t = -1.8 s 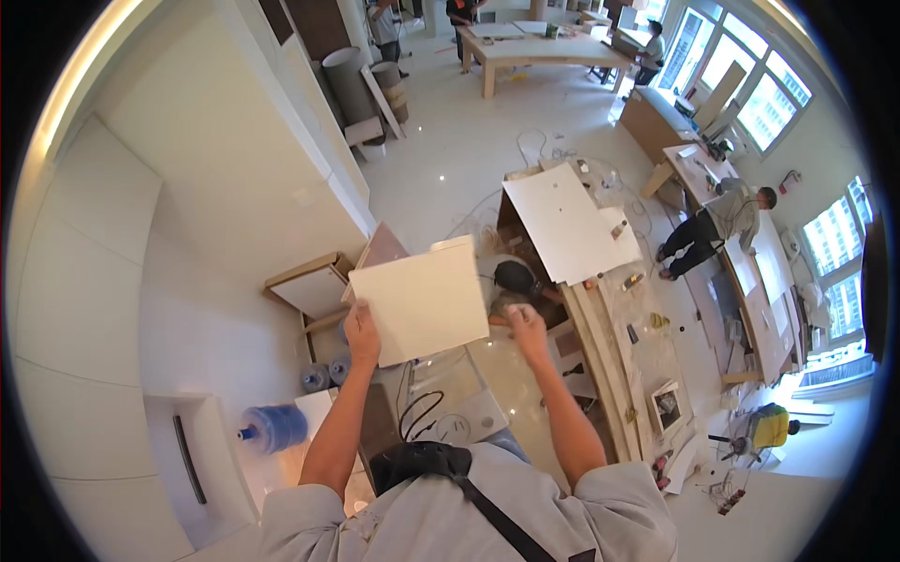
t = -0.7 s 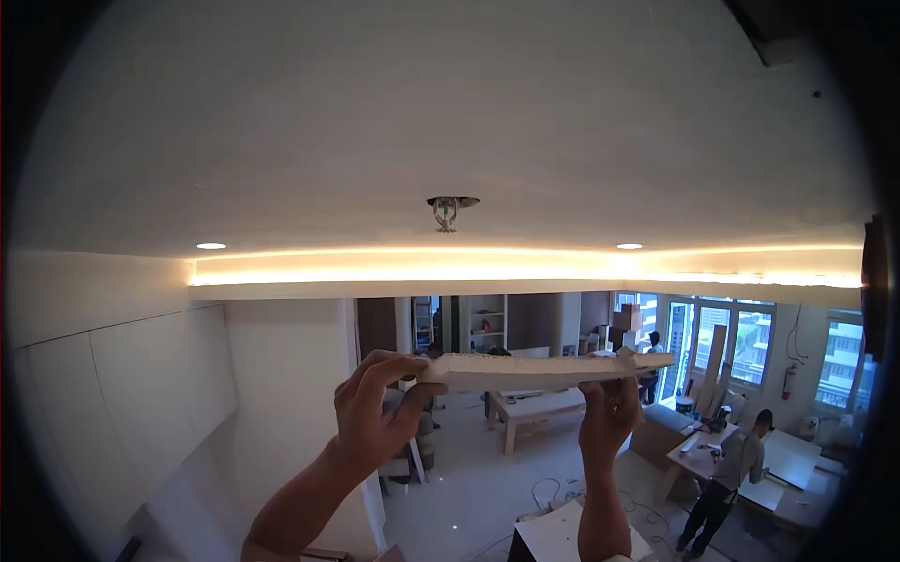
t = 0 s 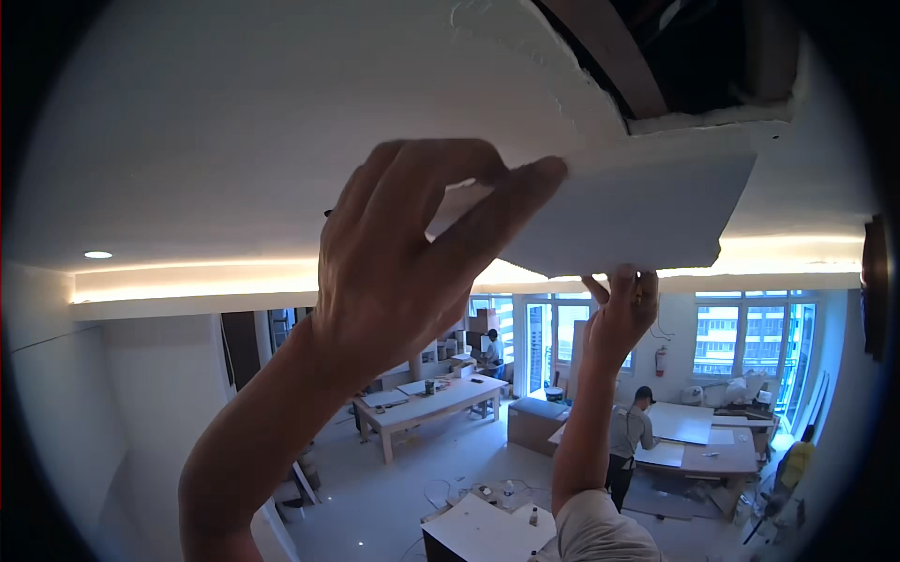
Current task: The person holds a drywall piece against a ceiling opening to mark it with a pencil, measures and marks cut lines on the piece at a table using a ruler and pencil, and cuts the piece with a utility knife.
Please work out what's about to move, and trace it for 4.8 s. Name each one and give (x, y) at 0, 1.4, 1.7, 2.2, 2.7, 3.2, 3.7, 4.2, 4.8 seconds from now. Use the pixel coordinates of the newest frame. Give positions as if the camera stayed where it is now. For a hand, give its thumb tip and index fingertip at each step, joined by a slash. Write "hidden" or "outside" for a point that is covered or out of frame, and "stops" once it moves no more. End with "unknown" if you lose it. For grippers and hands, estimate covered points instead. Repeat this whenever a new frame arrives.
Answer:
white drywall piece: (626, 205) (718, 91) (717, 77) (714, 72) (701, 101) (705, 108) (699, 71) (692, 73) (707, 105)
left hand: (500, 214)/(548, 166) (487, 73)/outside (478, 70)/outside (470, 63)/outside (481, 32)/outside (503, 29)/outside (485, 28)/outside (487, 23)/outside unknown
right hand: (626, 259)/(626, 249) (750, 186)/(744, 173) (757, 175)/(752, 161) (744, 169)/(741, 161) (743, 159)/(738, 158) (737, 156)/(732, 148) (738, 164)/(730, 157) (731, 162)/(728, 153) (764, 212)/(772, 189)

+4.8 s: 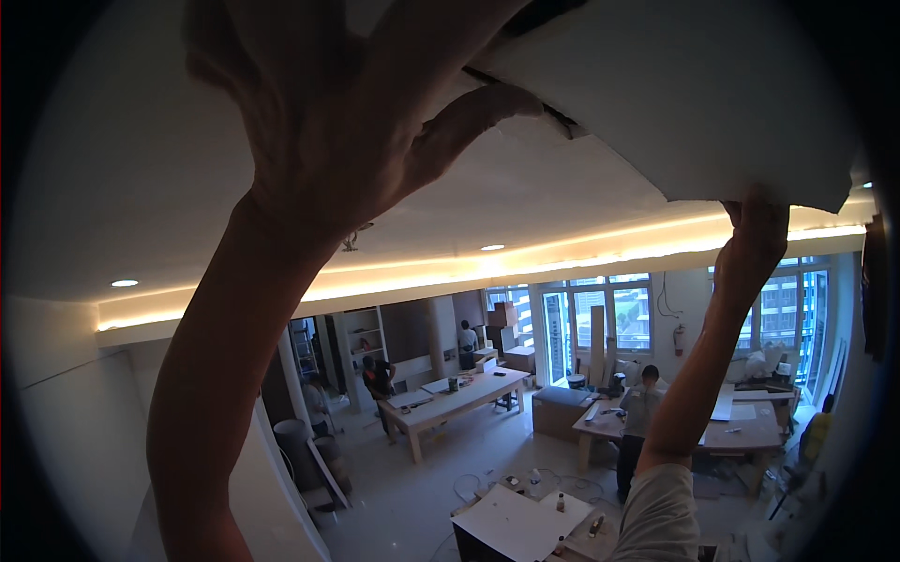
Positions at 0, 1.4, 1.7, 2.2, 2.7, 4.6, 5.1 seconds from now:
white drywall piece: (689, 91) (661, 72) (678, 82) (666, 75) (686, 54) (725, 120) (697, 49)
right hand: (751, 189)/(759, 165) (821, 134)/(827, 118) (823, 147)/(819, 117) (829, 142)/(813, 91) unknown

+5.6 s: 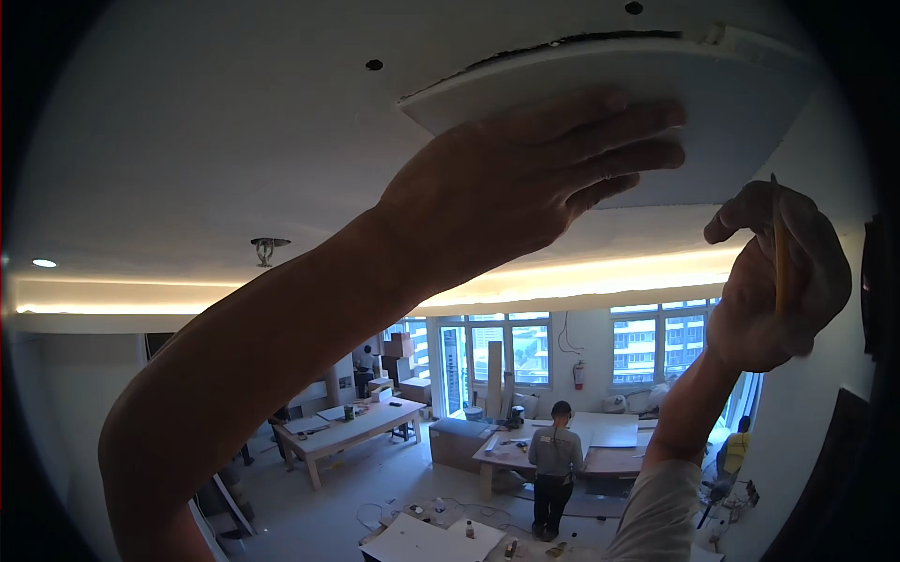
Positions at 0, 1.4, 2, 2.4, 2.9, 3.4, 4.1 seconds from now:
yellow pencil: (780, 260) (771, 156) (772, 161) (781, 159) (774, 159) (771, 160) (781, 162)
right hand: (800, 368)/(787, 183) (730, 102)/(737, 65) (725, 104)/(732, 66) (731, 104)/(740, 65) (731, 106)/(734, 64) (726, 96)/(733, 50) (737, 107)/(732, 74)

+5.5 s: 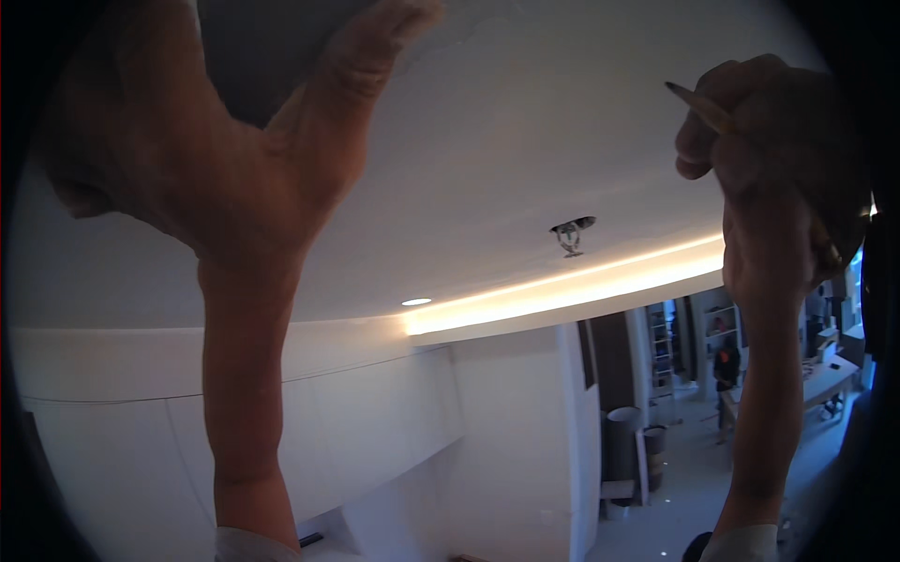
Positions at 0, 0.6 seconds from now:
yellow pencil: (759, 155) (617, 171)
right hand: (731, 147)/(712, 114) (554, 162)/(580, 128)

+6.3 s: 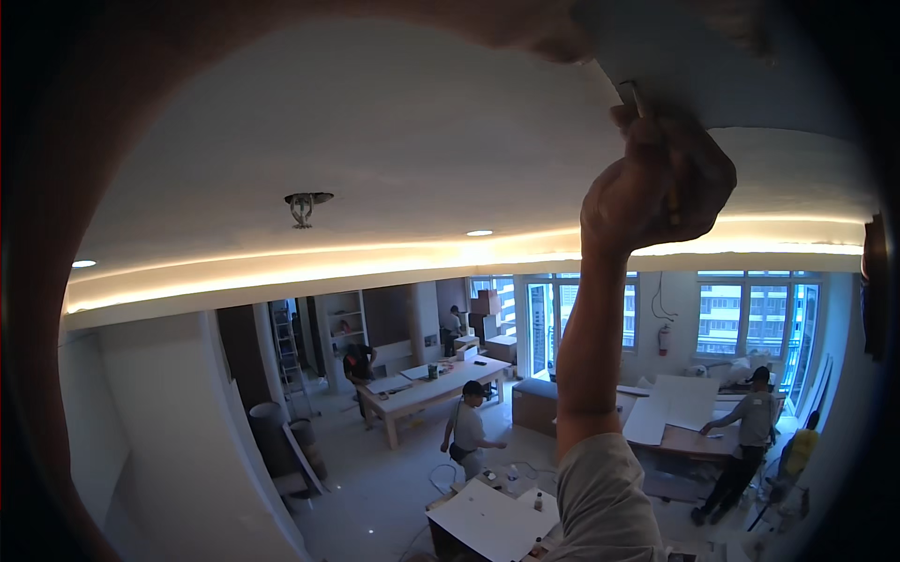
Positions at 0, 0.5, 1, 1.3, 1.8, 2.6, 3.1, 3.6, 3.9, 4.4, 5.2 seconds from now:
white drywall piece: hidden hidden hidden hidden hidden (779, 198) (563, 486) (527, 540) (522, 557) (531, 555) outside
yellow pencil: (658, 157) (797, 194) (840, 194) (849, 195) hidden hidden hidden hidden hidden hidden hidden
right hand: (642, 107)/(676, 121) (769, 201)/(794, 185) (804, 98)/(836, 123) unknown

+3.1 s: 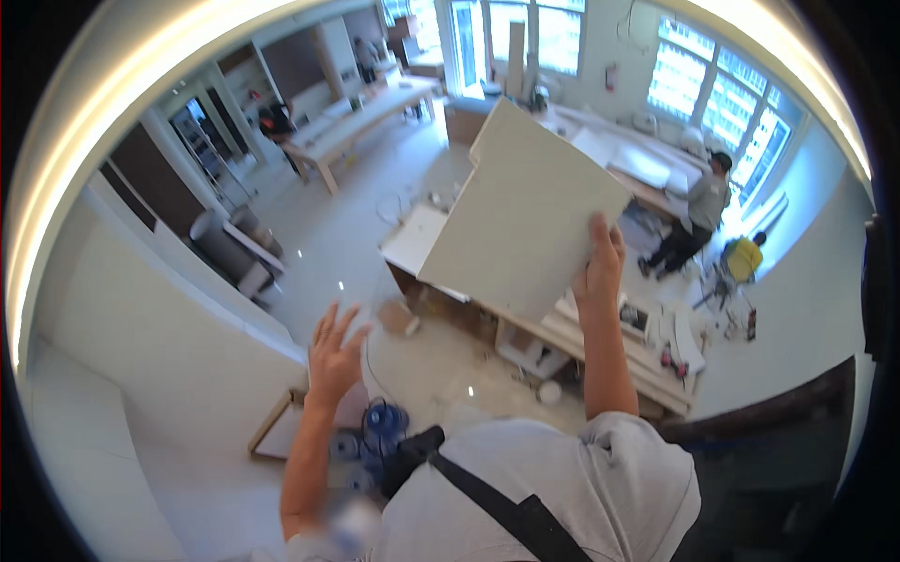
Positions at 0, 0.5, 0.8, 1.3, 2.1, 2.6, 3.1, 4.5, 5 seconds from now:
white drywall piece: (523, 214) (485, 278) (483, 296) (492, 291) (559, 303) (603, 338) (631, 360) (614, 393) (609, 359)
left hand: (358, 345)/(372, 327) (453, 479)/(435, 460) (461, 477)/(434, 458) (466, 476)/(431, 454) (456, 471)/(429, 454) (441, 472)/(427, 456) (411, 470)/(403, 466) (414, 485)/(395, 485) (515, 427)/(503, 429)
right hand: (604, 213)/(592, 202) (523, 250)/(515, 256) (509, 270)/(505, 276) (516, 269)/(514, 273) (594, 280)/(586, 281) (645, 324)/(637, 318) (654, 355)/(653, 353) (630, 385)/(628, 385) (630, 353)/(626, 351)

